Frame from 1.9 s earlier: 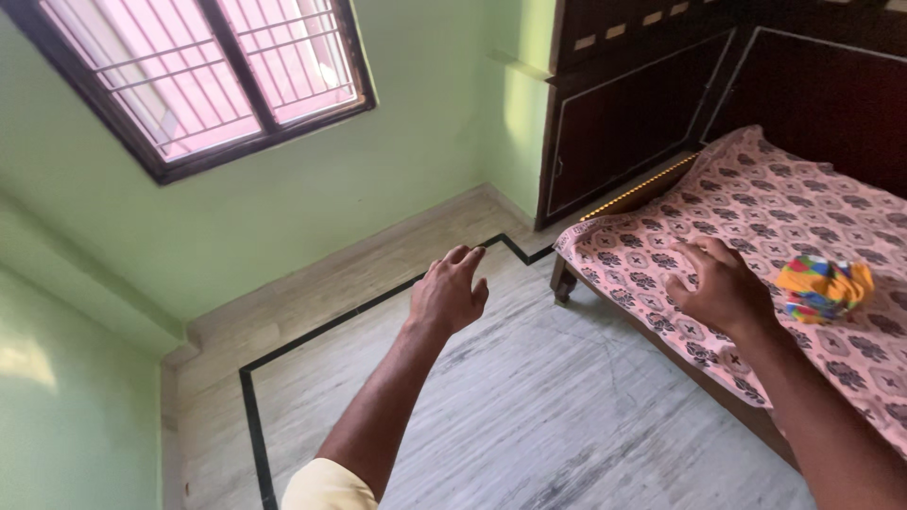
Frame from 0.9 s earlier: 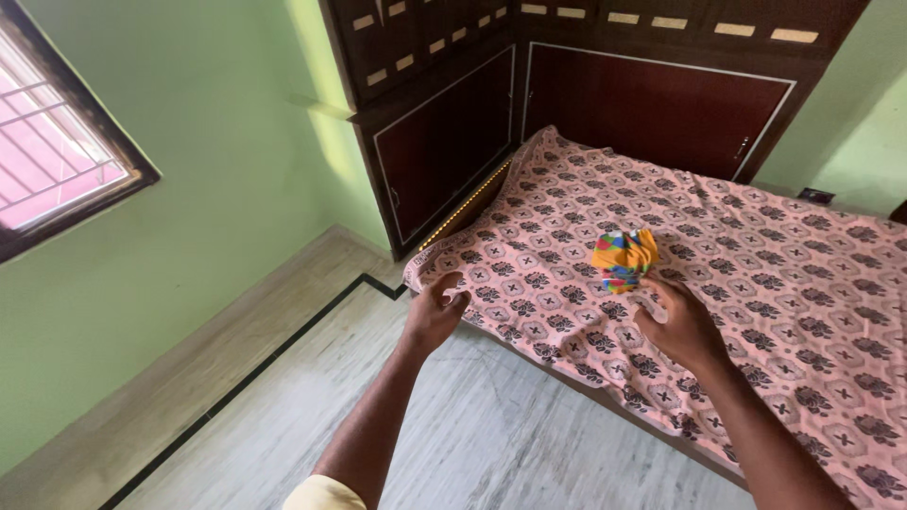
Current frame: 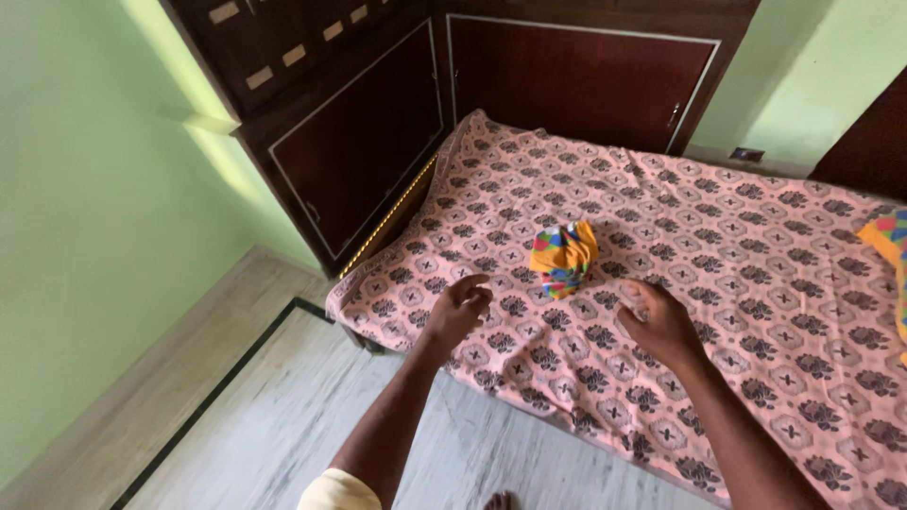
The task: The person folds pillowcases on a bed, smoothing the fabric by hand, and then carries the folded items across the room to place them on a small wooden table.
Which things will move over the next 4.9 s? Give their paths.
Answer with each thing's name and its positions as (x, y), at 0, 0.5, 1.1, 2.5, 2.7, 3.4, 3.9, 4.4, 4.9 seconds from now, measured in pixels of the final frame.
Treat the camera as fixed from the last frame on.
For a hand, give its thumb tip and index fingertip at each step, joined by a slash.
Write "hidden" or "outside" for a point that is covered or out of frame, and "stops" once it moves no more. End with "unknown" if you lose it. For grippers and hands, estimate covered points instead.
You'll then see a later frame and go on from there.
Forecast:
yellow pillowcase with colorful diamonds and elephant print: (563, 258) (563, 258) (563, 258) (563, 258) (563, 258) (563, 258) (563, 258) (543, 241) (541, 236)
left hand: (487, 295)/(486, 277) (533, 244)/(533, 237) (570, 227)/(568, 227) (559, 210)/(557, 213) (557, 210)/(555, 215) (554, 211)/(554, 216) (557, 211)/(558, 216) (571, 207)/(564, 202) (570, 197)/(571, 196)
right hand: (620, 310)/(627, 281) (622, 261)/(630, 247) (637, 234)/(636, 227) (614, 204)/(613, 205) (609, 205)/(609, 205) (589, 215)/(590, 218) (582, 230)/(593, 219) (564, 224)/(562, 223) (595, 209)/(590, 206)

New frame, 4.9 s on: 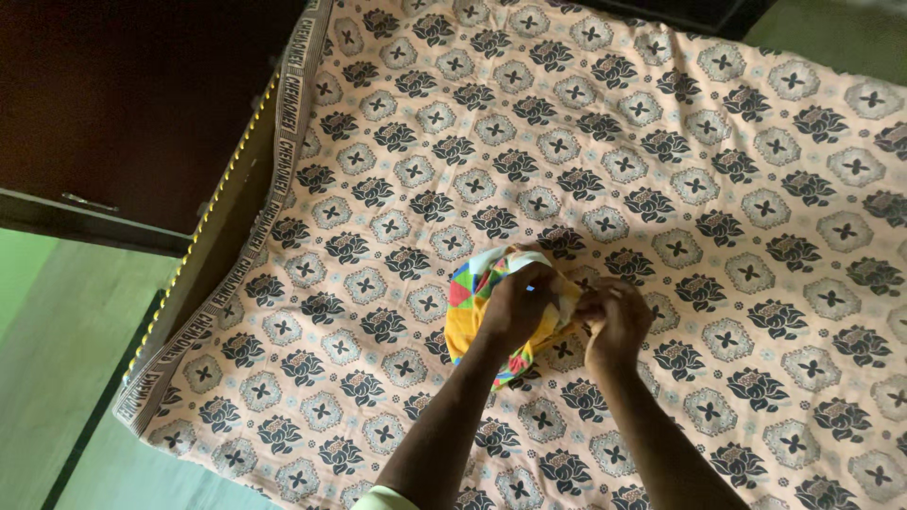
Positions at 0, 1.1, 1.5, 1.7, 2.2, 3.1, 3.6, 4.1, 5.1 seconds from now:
yellow pillowcase with colorful diamonds and elephant print: (499, 306) (515, 289) (529, 271) (527, 264) (512, 239) (515, 174) (556, 151) (561, 209) (535, 287)
left hand: (549, 288)/(552, 278) (424, 234)/(425, 212) (445, 234)/(448, 210) (429, 223)/(429, 197) (374, 163)/(388, 145) (272, 60)/(291, 36) (322, 109)/(302, 76) (358, 197)/(360, 192) (406, 385)/(416, 376)
right hand: (604, 294)/(594, 285) (612, 283)/(606, 259) (653, 216)/(649, 209) (650, 229)/(658, 202) (694, 155)/(696, 132) outside outside (860, 181)/(830, 159) (715, 379)/(700, 374)

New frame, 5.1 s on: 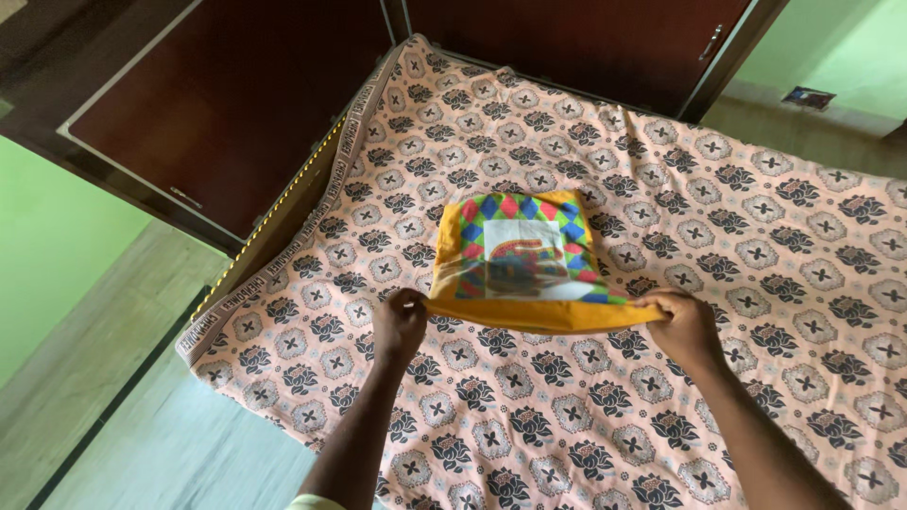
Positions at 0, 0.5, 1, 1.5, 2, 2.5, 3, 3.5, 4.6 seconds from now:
yellow pillowcase with colorful diamonds and elephant print: (520, 262) (513, 291) (514, 304) (513, 302) (507, 280) (507, 273) (507, 273) (509, 272) (511, 286)
left hand: (419, 301)/(426, 299) (426, 361)/(432, 358) (422, 401)/(436, 392) (429, 403)/(435, 398) (422, 347)/(424, 342) (418, 306)/(418, 292) (450, 341)/(453, 339) (449, 357)/(460, 342) (441, 371)/(448, 365)
right hand: (648, 312)/(637, 307) (635, 389)/(625, 370) (630, 407)/(606, 393) (626, 415)/(609, 398) (603, 349)/(597, 332) (595, 305)/(602, 271) (583, 350)/(579, 333) (590, 365)/(575, 339) (607, 385)/(587, 373)

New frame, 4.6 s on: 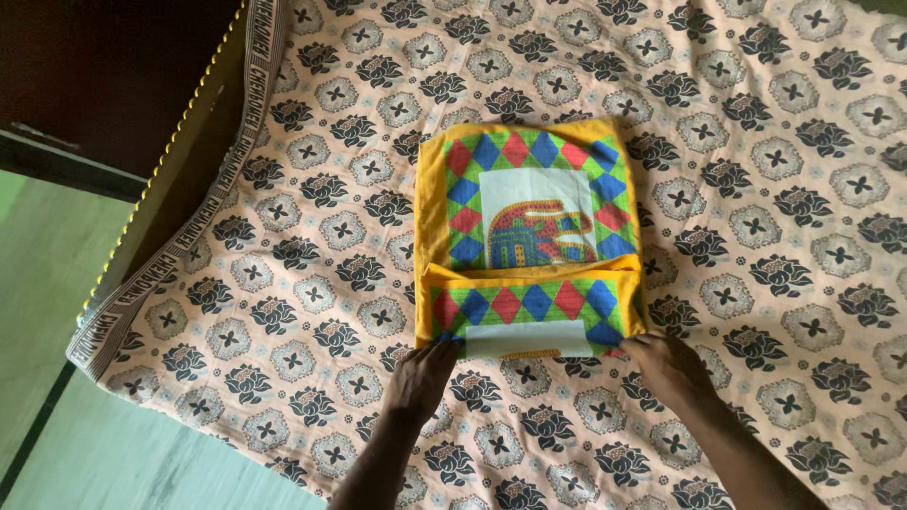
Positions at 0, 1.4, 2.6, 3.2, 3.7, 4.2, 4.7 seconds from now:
yellow pillowcase with colorful diamonds and elephant print: (530, 242) (535, 251) (530, 241) (529, 243) (526, 244) (499, 238) (481, 233)
left hand: (446, 357)/(455, 349) (441, 268)/(446, 262) (472, 224)/(465, 185) (512, 238)/(511, 201) (512, 233)/(528, 211) (582, 214)/(554, 197) (526, 211)/(510, 212)
right hand: (650, 358)/(625, 343) (646, 275)/(642, 262) (618, 227)/(634, 181) (624, 264)/(640, 244) (619, 270)/(622, 253) (565, 261)/(574, 215) (518, 263)/(523, 224)

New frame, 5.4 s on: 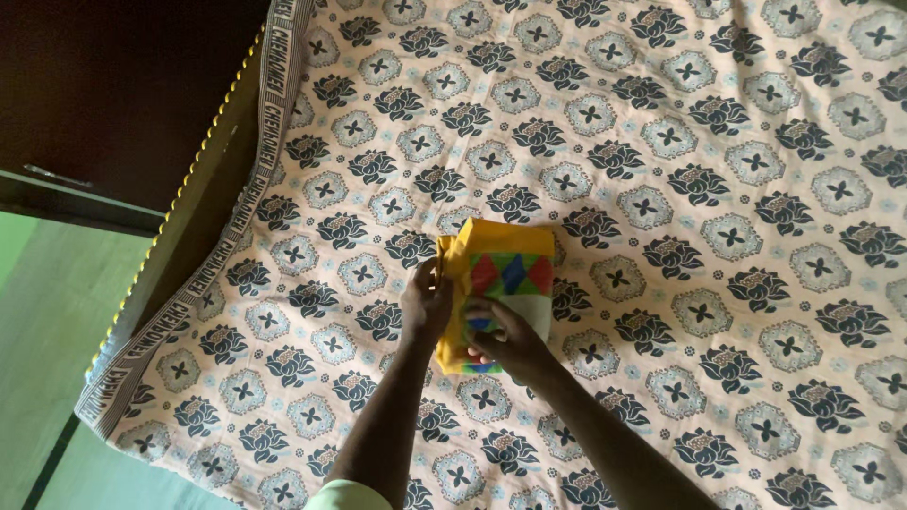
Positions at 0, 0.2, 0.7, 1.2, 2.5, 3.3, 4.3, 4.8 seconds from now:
yellow pillowcase with colorful diamonds and elephant print: (496, 293) (487, 294) (487, 293) (488, 295) (482, 293) (497, 273) (491, 324) (486, 354)
left hand: (444, 278)/(438, 261) (433, 290)/(419, 273) (438, 318)/(430, 307) (447, 338)/(427, 319) (460, 354)/(463, 326) (439, 288)/(449, 273) (453, 335)/(457, 318) (417, 313)/(436, 292)
right hand: (470, 339)/(469, 306) (485, 331)/(485, 314) (524, 359)/(528, 345) (546, 359)/(541, 336) (549, 353)/(531, 340) (543, 287)/(539, 277) (548, 264)/(537, 257) (584, 319)/(604, 243)

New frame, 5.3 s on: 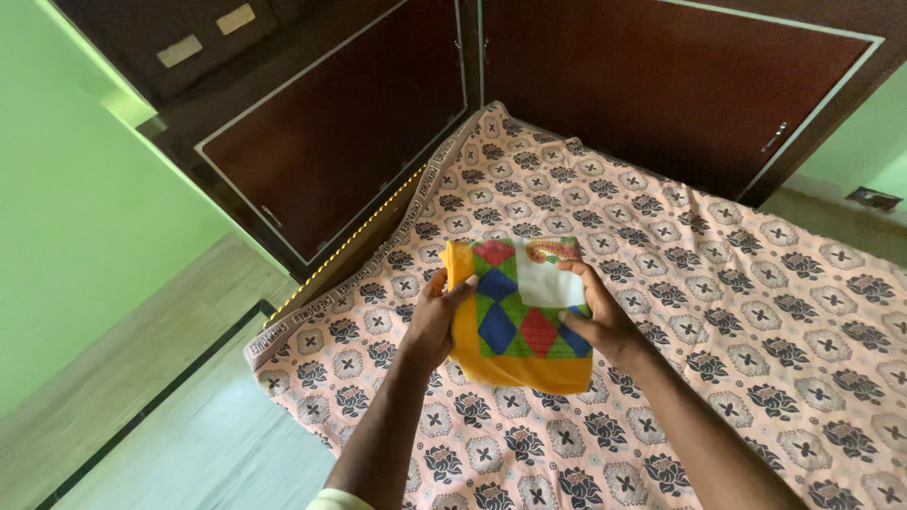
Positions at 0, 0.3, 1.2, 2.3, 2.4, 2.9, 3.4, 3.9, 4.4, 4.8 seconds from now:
yellow pillowcase with colorful diamonds and elephant print: (520, 315) (519, 319) (472, 375) (333, 493) outside outside outside outside outside outside
left hand: (472, 280)/(477, 268) (486, 335)/(463, 275) (416, 386)/(387, 320) outside/(264, 461) outside/(236, 481) outside outside outside outside outside
right hand: (562, 318)/(556, 267) (557, 310)/(563, 264) (524, 384)/(513, 313) (396, 464)/(381, 407) (377, 482)/(364, 422) outside outside outside outside outside

